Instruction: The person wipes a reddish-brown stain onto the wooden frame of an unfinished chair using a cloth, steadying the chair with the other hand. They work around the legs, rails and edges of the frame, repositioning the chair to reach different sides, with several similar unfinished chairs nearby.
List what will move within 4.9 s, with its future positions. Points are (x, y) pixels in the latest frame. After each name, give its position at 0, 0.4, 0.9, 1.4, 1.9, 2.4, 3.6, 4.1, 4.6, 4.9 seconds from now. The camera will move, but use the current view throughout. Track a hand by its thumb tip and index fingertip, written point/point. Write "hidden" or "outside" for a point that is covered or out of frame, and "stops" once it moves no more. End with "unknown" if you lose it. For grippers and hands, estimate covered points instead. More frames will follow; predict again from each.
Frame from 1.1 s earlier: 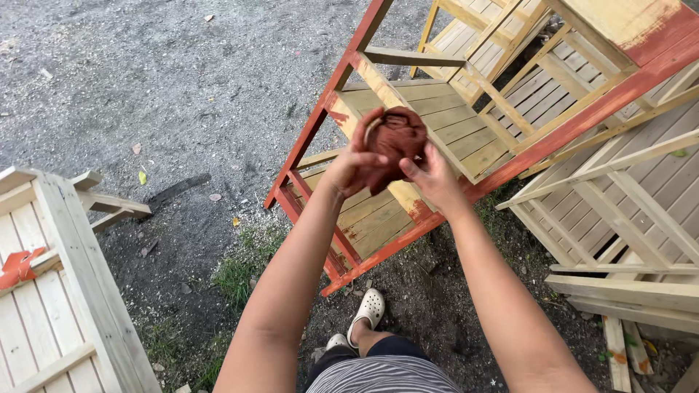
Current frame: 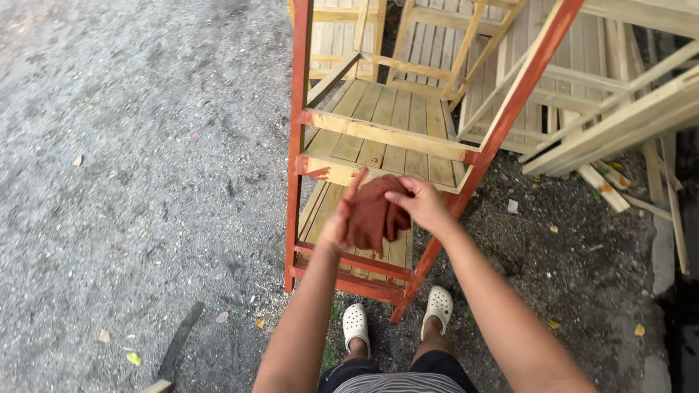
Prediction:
reddish-brown stained cloth: (378, 212) (337, 192) (321, 155) (325, 146) (300, 170) (351, 163) (411, 184) (394, 197) (423, 209) (447, 195)
left hand: (338, 204)/(365, 172) (345, 191)/(331, 179) (356, 157)/(347, 149) (324, 138)/(319, 138) (308, 141)/(298, 142) (363, 159)/(346, 147) (405, 190)/(395, 183) (367, 160)/(397, 155) (422, 193)/(401, 178) (445, 165)/(447, 152)
right hand: (386, 196)/(389, 182) (419, 173)/(428, 164) (380, 133)/(398, 131) (379, 129)/(396, 125) (378, 128)/(397, 126) (387, 125)/(388, 109) (424, 152)/(417, 158) (408, 199)/(413, 179) (434, 189)/(432, 189) (507, 161)/(507, 163)

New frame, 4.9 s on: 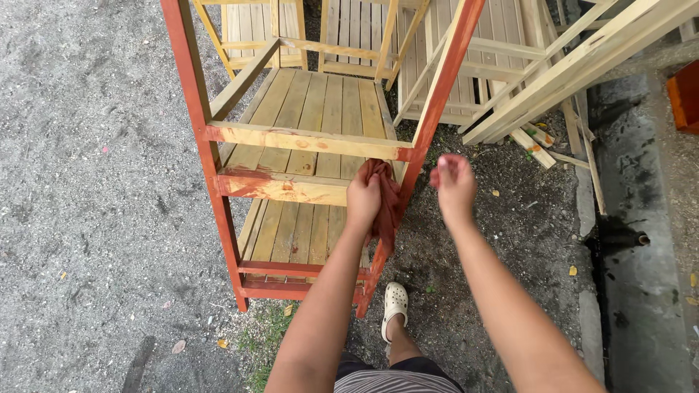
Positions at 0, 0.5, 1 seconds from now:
left hand: (377, 171)/(378, 155) (393, 162)/(389, 160) (401, 173)/(399, 175)
right hand: (439, 159)/(440, 159) (376, 155)/(369, 134) (368, 154)/(354, 134)

